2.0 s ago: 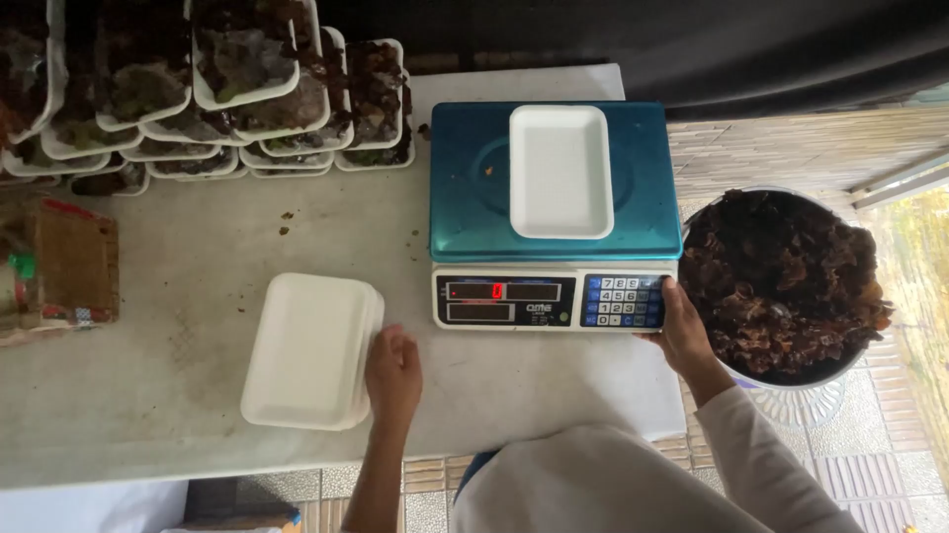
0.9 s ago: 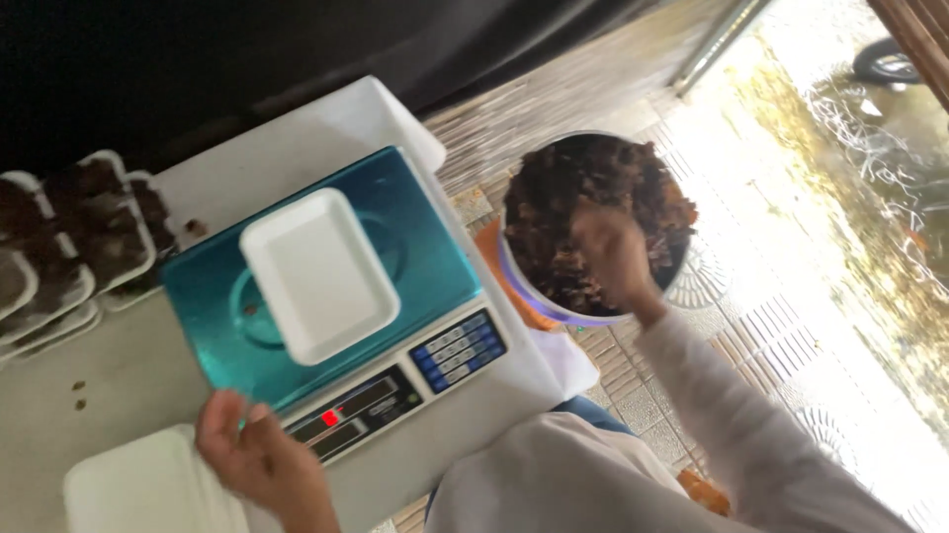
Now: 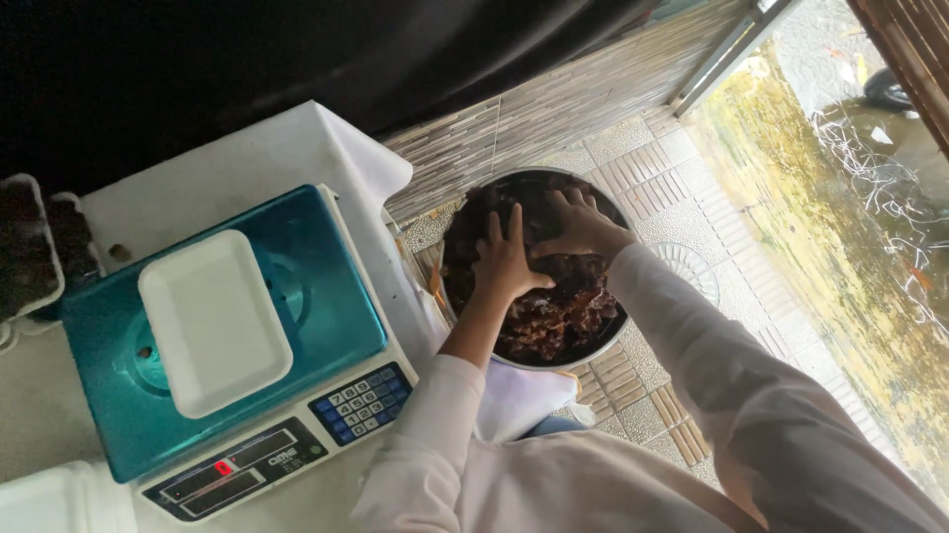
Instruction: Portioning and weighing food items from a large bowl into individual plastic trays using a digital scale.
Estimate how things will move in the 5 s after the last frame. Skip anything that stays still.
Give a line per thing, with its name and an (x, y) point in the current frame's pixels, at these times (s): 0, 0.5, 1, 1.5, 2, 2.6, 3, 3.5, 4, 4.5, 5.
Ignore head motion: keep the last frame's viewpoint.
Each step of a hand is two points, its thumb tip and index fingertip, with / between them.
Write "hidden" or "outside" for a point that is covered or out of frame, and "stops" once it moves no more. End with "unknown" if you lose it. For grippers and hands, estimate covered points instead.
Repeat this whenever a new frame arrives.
large bunch of dark wood ear mushrooms: hidden (538, 233) (537, 236) (544, 230) (537, 224) (537, 219) (536, 204) (428, 217) (187, 319) (187, 326) (169, 346)
left hand: (550, 286)/(515, 206) (535, 274)/(521, 217) (522, 263)/(529, 228) (517, 265)/(527, 228) (503, 257)/(507, 219) (499, 256)/(499, 220) (504, 243)/(492, 208) (405, 272)/(370, 239) (226, 360)/(160, 342) (240, 368)/(143, 341) (82, 321)/(67, 266)
right hand: (528, 259)/(546, 196) (542, 261)/(522, 204) (553, 239)/(536, 209) (562, 231)/(552, 197) (561, 223)/(553, 194) (559, 219)/(549, 185) (568, 205)/(562, 164) (480, 190)/(468, 143) (232, 288)/(178, 265) (254, 297)/(186, 279) (237, 301)/(173, 268)

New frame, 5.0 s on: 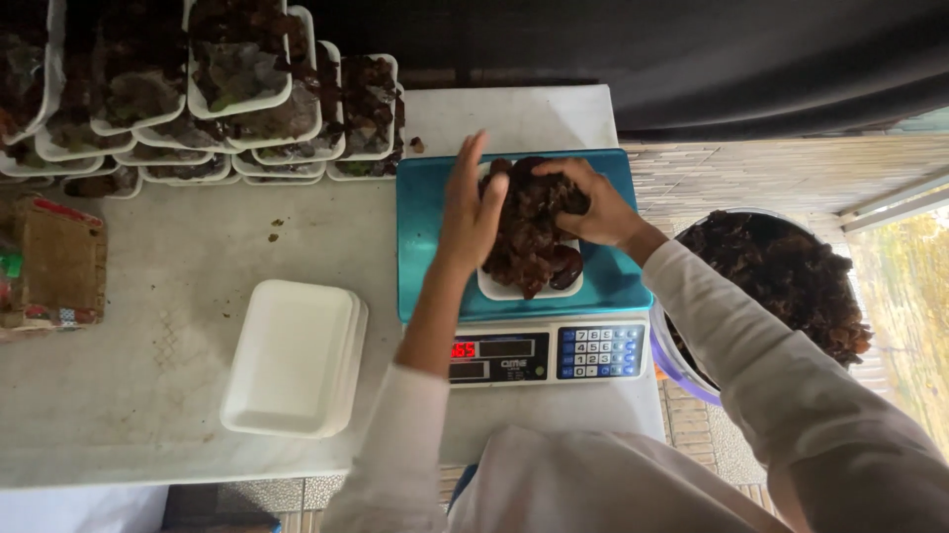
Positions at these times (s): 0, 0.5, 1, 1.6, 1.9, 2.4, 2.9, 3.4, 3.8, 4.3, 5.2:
dark mushroom piece: hidden hidden (605, 177) (605, 232) (600, 242) (637, 247) (571, 278) (604, 244) (783, 272) hidden hidden
left hand: (503, 176)/(482, 131) (526, 183)/(512, 177) (527, 189)/(526, 172) (515, 168)/(515, 146) (466, 168)/(466, 145) (434, 212)/(425, 176) (538, 286)/(543, 228) (525, 260)/(523, 230) (520, 270)/(520, 236) (535, 293)/(516, 231) (508, 266)/(511, 210)
right hand: (558, 216)/(535, 166) (551, 209)/(523, 165) (580, 179)/(569, 153) (587, 265)/(598, 225) (589, 255)/(586, 230) (606, 252)/(622, 239) (555, 285)/(564, 268) (591, 244)/(600, 232) (770, 278)/(779, 270) (725, 278)/(763, 255) (540, 270)/(546, 240)

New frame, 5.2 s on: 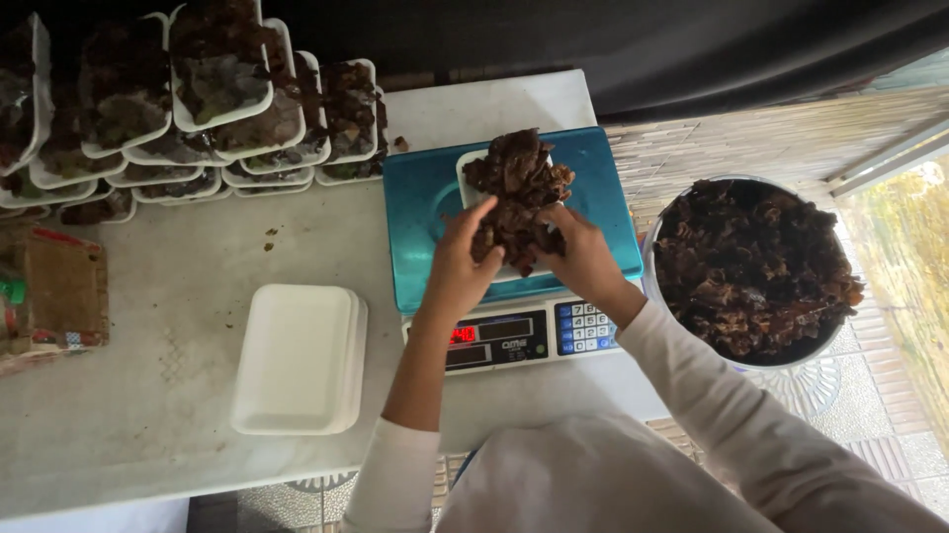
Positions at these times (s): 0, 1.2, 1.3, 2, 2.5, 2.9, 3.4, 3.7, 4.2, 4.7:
left hand: (498, 247)/(494, 192) (509, 254)/(520, 213) (500, 259)/(510, 229) (492, 245)/(499, 207) (506, 229)/(493, 216) (495, 232)/(477, 191) (517, 168)/(509, 145) (486, 140)/(480, 113) (473, 197)/(481, 189) (510, 156)/(488, 150)
right hand: (530, 251)/(533, 221) (568, 240)/(568, 225) (568, 246)/(565, 233) (566, 230)/(573, 223) (577, 226)/(575, 209) (604, 204)/(600, 190) (554, 186)/(556, 176) (571, 166)/(575, 167) (584, 166)/(589, 154) (558, 138)/(564, 118)

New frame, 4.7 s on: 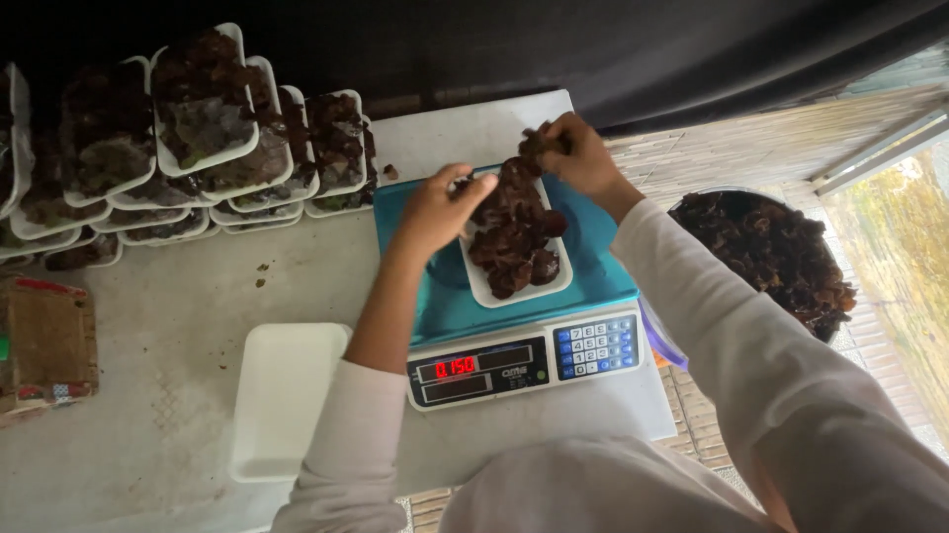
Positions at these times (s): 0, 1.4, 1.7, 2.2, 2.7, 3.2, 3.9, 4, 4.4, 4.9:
left hand: (496, 180)/(475, 173) (467, 184)/(454, 161) (485, 170)/(472, 154) (460, 171)/(456, 167) (472, 220)/(477, 208) (464, 231)/(472, 219) (469, 226)/(459, 210) (453, 210)/(447, 203) (340, 156)/(357, 168) (465, 140)/(475, 134)
right hand: (543, 157)/(548, 137) (537, 219)/(521, 205) (561, 174)/(551, 142) (540, 186)/(520, 168) (510, 179)/(513, 159) (489, 177)/(519, 190) (528, 144)/(518, 137) (548, 140)/(536, 147) (575, 160)/(558, 143) (479, 146)/(448, 158)

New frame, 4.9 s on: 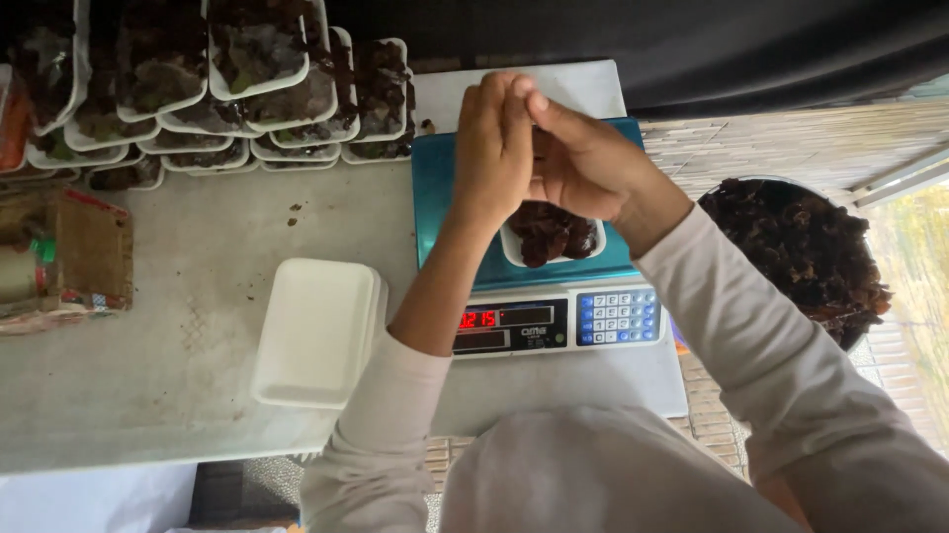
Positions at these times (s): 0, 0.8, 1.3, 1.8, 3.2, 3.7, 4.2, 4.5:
large bunch of dark wood ear mushrooms: (550, 222) (549, 195) (551, 198) (544, 199) (555, 211) stops
small clump of dark mushrooms: hidden hidden (485, 192) (443, 208) (466, 166) (519, 147) (571, 123) (616, 119)
left hand: (521, 90)/(529, 88) (521, 199)/(512, 174) (501, 190)/(494, 176) (431, 190)/(435, 172) (463, 122)/(461, 134) (488, 96)/(532, 85) (501, 113)/(515, 109) (479, 193)/(472, 220)
right hand: (535, 98)/(498, 113) (583, 126)/(600, 130) (592, 117)/(604, 124) (508, 207)/(477, 175) (545, 120)/(537, 93) (505, 176)/(493, 111) (566, 142)/(547, 102) (603, 127)/(601, 108)

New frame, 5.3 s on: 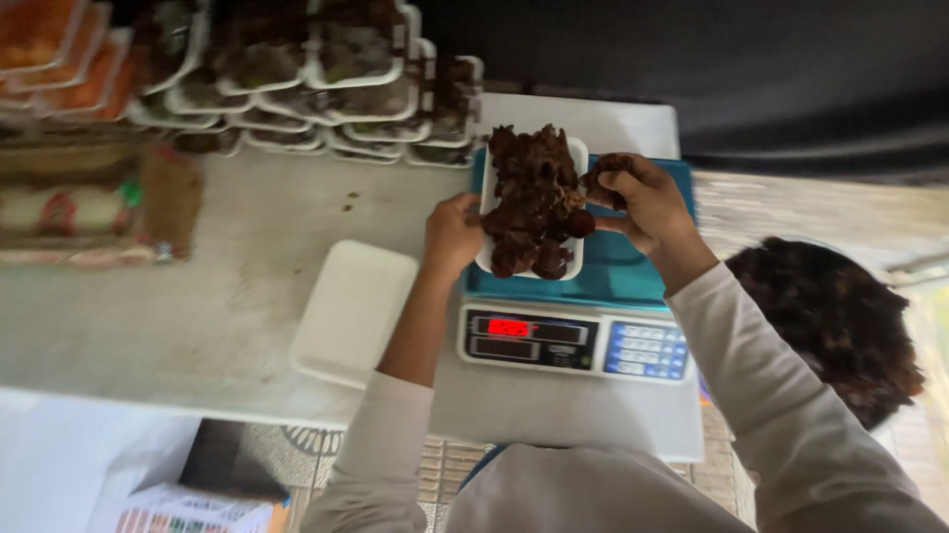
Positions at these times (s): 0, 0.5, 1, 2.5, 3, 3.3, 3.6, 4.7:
white foam tray: (531, 207) (296, 216) (259, 246) (244, 238) (244, 238) (244, 238) (244, 238) hidden
white foam tray: (353, 314) (353, 314) (353, 314) (349, 310) (543, 225) (579, 233) (585, 234) (569, 234)
large bunch of dark wood ear mushrooms: (532, 200) (279, 211) (242, 238) (235, 233) (235, 233) (235, 233) (235, 233) hidden
small clump of dark mushrooms: (609, 181) (366, 181) (301, 212) (382, 202) (550, 152) (599, 199) (579, 226) (571, 226)
left hand: (479, 216)/(489, 202) (255, 227)/(267, 213) (226, 258)/(237, 248) (334, 275)/(324, 270) (507, 199)/(493, 194) (541, 208)/(528, 202) (547, 210)/(532, 202) (781, 387)/(809, 315)
right hand: (600, 176)/(598, 166) (352, 182)/(354, 173) (275, 214)/(287, 208) (365, 199)/(368, 186) (531, 157)/(537, 131) (581, 214)/(597, 185) (575, 245)/(589, 210) (800, 380)/(820, 315)

